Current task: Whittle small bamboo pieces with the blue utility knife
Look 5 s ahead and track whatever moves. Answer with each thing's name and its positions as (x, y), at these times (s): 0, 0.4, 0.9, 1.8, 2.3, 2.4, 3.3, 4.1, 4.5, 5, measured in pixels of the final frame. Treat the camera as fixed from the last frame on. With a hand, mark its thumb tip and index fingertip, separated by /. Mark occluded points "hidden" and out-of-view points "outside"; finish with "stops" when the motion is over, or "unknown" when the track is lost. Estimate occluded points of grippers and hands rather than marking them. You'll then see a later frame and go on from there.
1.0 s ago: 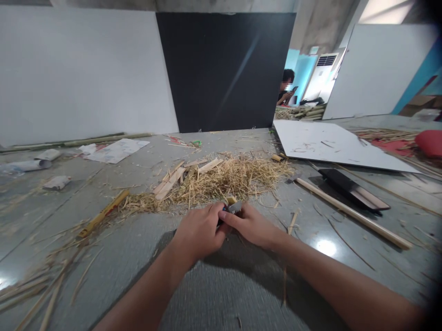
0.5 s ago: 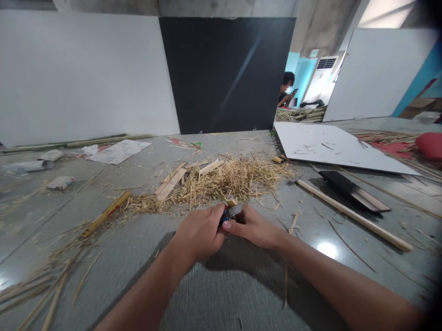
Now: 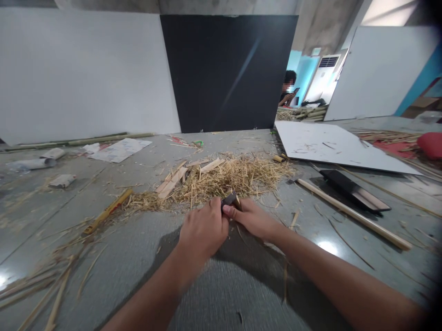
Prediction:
blue and black utility knife: (224, 203) (218, 207) (225, 213) (222, 211) (220, 205) (220, 205) (215, 203) (217, 205) (219, 209) (220, 211)
small bamboo piece: (238, 200) (236, 203) (234, 199) (234, 197) (232, 192) (231, 191) (229, 194) (234, 196) stops
left hand: (219, 207)/(216, 208) (222, 210)/(218, 201) (225, 222)/(226, 211) (226, 217)/(222, 216) (222, 211)/(216, 207) (220, 211)/(216, 206) (213, 211)/(210, 207) (219, 212)/(220, 201) (219, 216)/(225, 197) (220, 219)/(229, 200)
right hand: (222, 206)/(231, 217) (223, 209)/(233, 217) (221, 211)/(235, 213) (220, 207)/(238, 210) (218, 201)/(237, 207) (218, 200)/(237, 207) (219, 210)/(230, 204) (219, 209)/(234, 209) (219, 213)/(231, 212) (220, 214)/(231, 213)

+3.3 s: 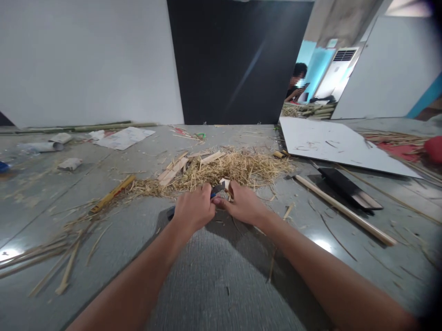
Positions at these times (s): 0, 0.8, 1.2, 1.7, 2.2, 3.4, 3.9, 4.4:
left hand: (210, 199)/(207, 196) (215, 200)/(217, 190) (215, 204)/(222, 187) (216, 207)/(226, 190) (216, 205)/(219, 196) (211, 201)/(213, 191) (207, 191)/(204, 188) (216, 199)/(215, 189)
right hand: (215, 199)/(227, 194) (216, 197)/(229, 199) (215, 200)/(226, 201) (215, 202)/(227, 202) (216, 198)/(230, 201) (215, 200)/(227, 202) (219, 194)/(229, 202) (216, 198)/(231, 204)

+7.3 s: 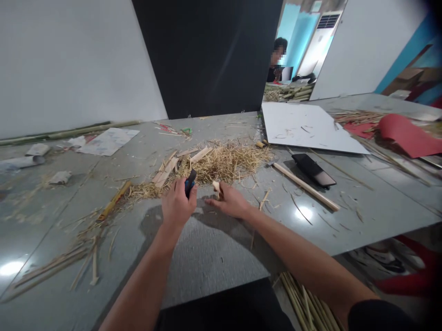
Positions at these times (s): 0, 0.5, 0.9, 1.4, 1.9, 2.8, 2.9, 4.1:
blue and black utility knife: (190, 183) (215, 193) (218, 193) (223, 181) (216, 188) (225, 196) (224, 194) (224, 184)
small bamboo piece: (217, 187) (211, 183) (208, 190) (191, 192) (195, 189) (208, 192) (208, 191) (200, 190)
left hand: (196, 185)/(188, 177) (204, 191)/(202, 183) (212, 192)/(213, 197) (190, 181)/(190, 187) (209, 191)/(204, 181) (219, 198)/(215, 191) (219, 198)/(215, 192) (212, 188)/(203, 196)
right hand: (206, 199)/(215, 189) (211, 201)/(210, 179) (213, 203)/(212, 174) (216, 191)/(213, 178) (213, 194)/(213, 184) (223, 203)/(221, 193) (223, 203)/(221, 192) (222, 190)/(229, 186)

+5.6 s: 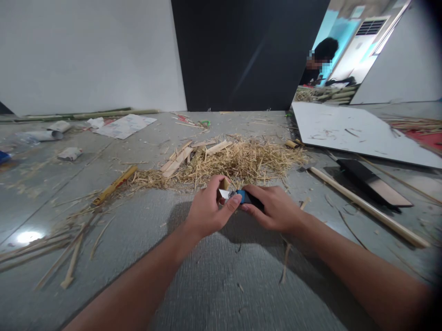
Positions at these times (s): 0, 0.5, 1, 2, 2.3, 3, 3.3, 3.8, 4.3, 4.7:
blue and black utility knife: (244, 197) (245, 199) (246, 198) (253, 181) (246, 193) (246, 195) (247, 192) (249, 181) (242, 195) (243, 198)
small bamboo piece: (224, 186) (225, 187) (225, 188) (213, 182) (222, 186) (224, 186) (225, 186) (218, 186) (224, 184) (225, 186)
left hand: (239, 199)/(230, 185) (240, 203)/(230, 190) (241, 202)/(229, 189) (235, 188)/(217, 188) (238, 197)/(224, 188) (241, 201)/(230, 188) (240, 198)/(228, 187) (236, 186)/(222, 193) (241, 197)/(230, 185) (243, 202)/(233, 186)
right hand: (241, 208)/(244, 200) (243, 211)/(244, 198) (244, 209)/(248, 200) (247, 191)/(257, 186) (242, 204)/(250, 197) (243, 205)/(250, 199) (244, 202)/(252, 194) (245, 190)/(257, 189) (240, 205)/(247, 199) (240, 208)/(248, 202)

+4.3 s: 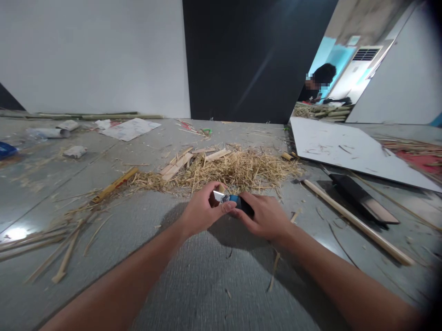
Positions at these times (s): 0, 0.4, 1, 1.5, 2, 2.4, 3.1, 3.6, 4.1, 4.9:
left hand: (235, 204)/(226, 192) (236, 208)/(228, 193) (233, 207)/(224, 192) (232, 195)/(217, 196) (235, 203)/(223, 192) (234, 207)/(228, 191) (231, 202)/(222, 195) (234, 198)/(221, 195) (229, 193)/(218, 197) (236, 202)/(224, 201)
right hand: (233, 211)/(241, 206) (233, 214)/(242, 209) (236, 212)/(245, 204) (236, 203)/(249, 200) (233, 212)/(242, 206) (232, 215)/(242, 210) (235, 209)/(246, 203) (235, 206)/(248, 201) (238, 200)/(252, 197) (233, 214)/(243, 207)

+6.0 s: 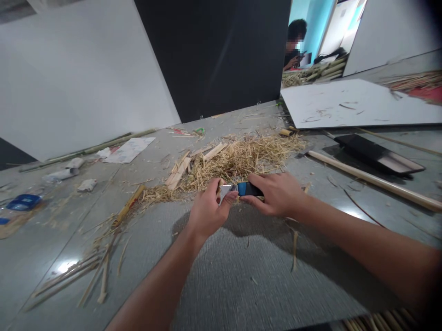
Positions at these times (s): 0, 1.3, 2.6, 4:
blue and black utility knife: (245, 188) (243, 195) (245, 184) (257, 166)
left hand: (237, 190)/(227, 190) (236, 195)/(224, 192) (232, 189)/(222, 189) (230, 187)/(217, 195)
right hand: (241, 197)/(253, 186) (239, 204)/(250, 195) (241, 191)/(255, 186) (249, 174)/(265, 177)

